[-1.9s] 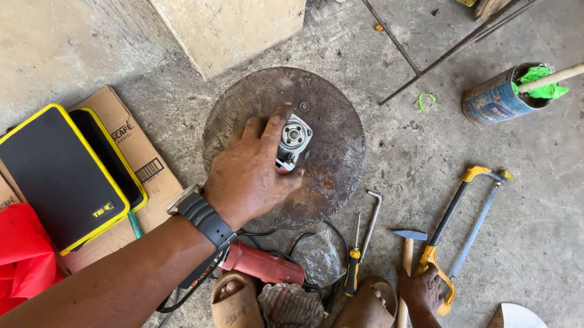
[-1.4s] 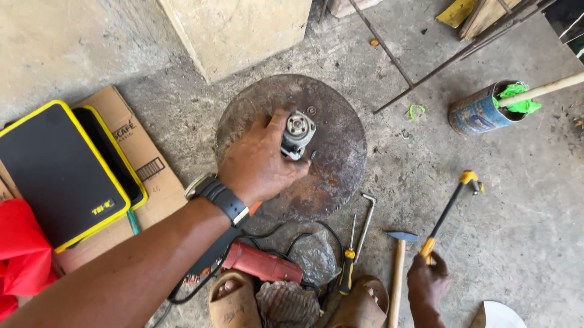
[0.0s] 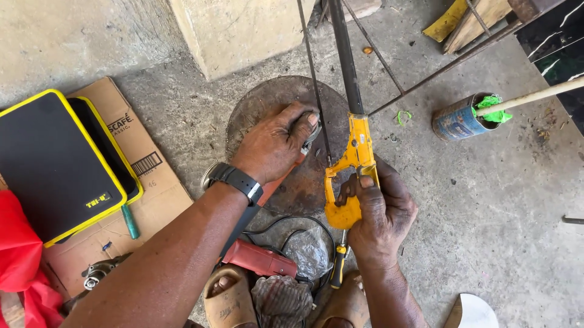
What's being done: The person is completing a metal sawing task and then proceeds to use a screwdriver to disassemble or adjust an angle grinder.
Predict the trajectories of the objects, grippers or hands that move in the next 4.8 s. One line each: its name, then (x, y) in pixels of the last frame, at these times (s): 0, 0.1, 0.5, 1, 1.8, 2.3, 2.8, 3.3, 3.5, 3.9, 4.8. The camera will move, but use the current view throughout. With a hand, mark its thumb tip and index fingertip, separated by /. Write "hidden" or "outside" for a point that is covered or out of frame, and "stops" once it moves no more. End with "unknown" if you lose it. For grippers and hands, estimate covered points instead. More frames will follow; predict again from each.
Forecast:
orange and black angle grinder with silver head: (269, 190) (269, 190) (269, 191) (268, 191) (256, 181) (249, 175) (281, 162) (277, 160) (278, 162) (312, 186) (319, 191)
yellow and black hacksaw: (349, 114) (348, 114) (346, 116) (348, 147) (352, 151) (357, 130) (350, 132) (354, 133) (356, 142) (385, 161) (453, 178)
left hand: (310, 115)/(315, 109) (310, 114)/(315, 108) (309, 113)/(316, 108) (313, 118)/(314, 110) (324, 108)/(304, 90) (326, 106)/(308, 104) (322, 158)/(304, 100) (320, 152)/(302, 98) (320, 157)/(310, 103) (348, 179)/(334, 132) (357, 181)/(340, 129)
right hand: (365, 180)/(367, 156) (364, 179)/(366, 154) (358, 183)/(365, 154) (357, 235)/(354, 239) (364, 242)/(366, 252) (358, 224)/(356, 232) (354, 222)/(351, 230) (349, 227)/(351, 232) (353, 235)/(356, 236) (390, 264)/(387, 266) (426, 287)/(434, 289)

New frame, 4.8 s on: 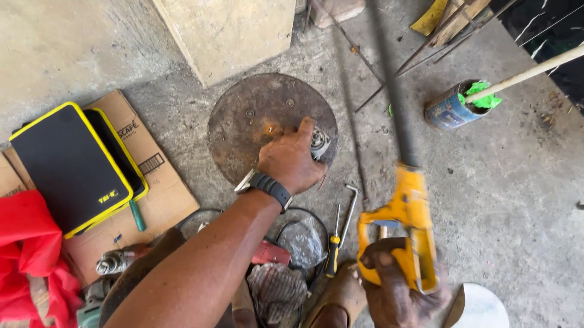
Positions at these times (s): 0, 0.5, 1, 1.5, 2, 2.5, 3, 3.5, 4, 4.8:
yellow and black hacksaw: (391, 141) (354, 113) (346, 103) (341, 107) (352, 134) (351, 149) (342, 119) (340, 139) (350, 106) (350, 147)
left hand: (326, 160)/(309, 113) (326, 162)/(309, 118) (327, 161)/(308, 118) (324, 162)/(309, 119) (325, 169)/(318, 125) (328, 165)/(316, 118) (328, 160)/(313, 121) (330, 164)/(313, 123) (328, 166)/(319, 125) (327, 159)/(308, 115)
right hand: (376, 246)/(379, 244) (354, 205)/(352, 206) (345, 187)/(341, 194) (341, 190)/(341, 196) (350, 218)/(347, 224) (375, 238)/(359, 242) (345, 210)/(352, 220) (344, 216)/(348, 232) (340, 190)/(341, 205) (362, 250)/(367, 266)

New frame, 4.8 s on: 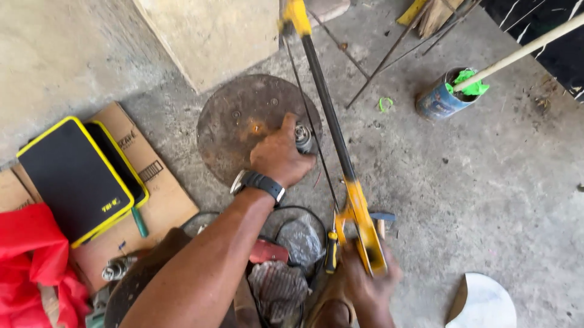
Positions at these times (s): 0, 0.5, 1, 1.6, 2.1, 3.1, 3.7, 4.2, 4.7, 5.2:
orange and black angle grinder with silver head: (281, 169) (267, 172) (260, 174) (263, 178) (268, 179) (274, 169) (274, 168) (269, 185) (274, 169) (275, 167)
yellow and black hacksaw: (332, 146) (323, 151) (321, 157) (334, 160) (345, 170) (313, 90) (310, 93) (356, 196) (318, 94) (315, 88)
left hand: (312, 158)/(293, 118) (298, 141)/(276, 103) (297, 140)/(270, 97) (302, 146)/(279, 105) (302, 151)/(289, 111) (308, 152)/(291, 110) (307, 151)/(293, 112) (309, 150)/(287, 108) (308, 149)/(288, 110) (308, 150)/(293, 108)
right hand: (349, 244)/(355, 259) (337, 249)/(343, 251) (346, 250)/(345, 251) (355, 266)/(364, 251) (366, 283)/(374, 294) (315, 156)/(316, 167) (315, 156)/(318, 167) (379, 304)/(376, 306) (325, 158)/(324, 166) (318, 152)/(320, 163)

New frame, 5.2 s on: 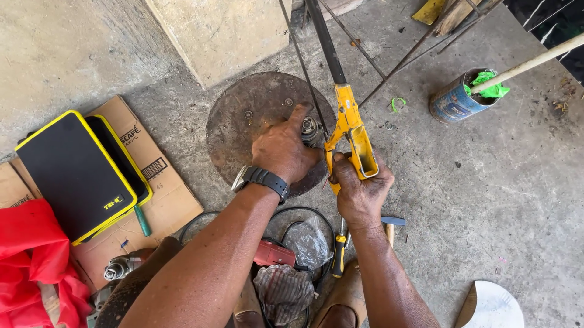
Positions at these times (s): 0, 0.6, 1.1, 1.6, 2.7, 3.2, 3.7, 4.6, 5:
orange and black angle grinder with silver head: (285, 169) (284, 170) (281, 183) (275, 191) outside outside outside outside (257, 318)
yellow and black hacksaw: (334, 87) (326, 88) (362, 184) (399, 204) (431, 244) stops
left hand: (321, 152)/(306, 106) (320, 151)/(306, 106) (317, 154)/(298, 103) (321, 154)/(286, 115) outside outside/(355, 327) outside/(341, 293) (178, 279)/(202, 247) (191, 267)/(221, 250)
right hand: (334, 155)/(335, 167) (330, 154)/(333, 163) (398, 311)/(399, 310) (404, 273)/(424, 258) unknown

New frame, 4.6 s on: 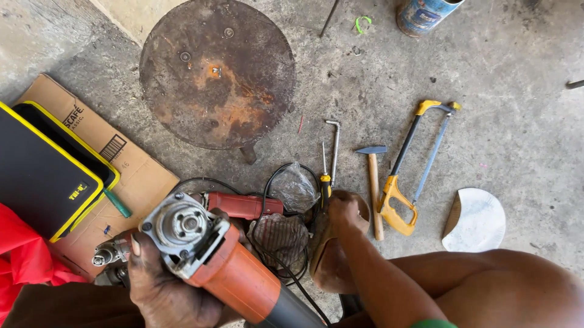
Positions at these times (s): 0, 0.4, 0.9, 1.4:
orange and black angle grinder with silver head: (233, 276) (247, 262) (272, 262) (274, 261)
left hand: (136, 239)/(161, 204) (163, 229)/(197, 208) (208, 231)/(218, 206) (203, 224)/(226, 199)
right hand: (338, 202)/(330, 193) (367, 177)/(366, 174) (369, 171)/(376, 167) (323, 183)/(336, 179)

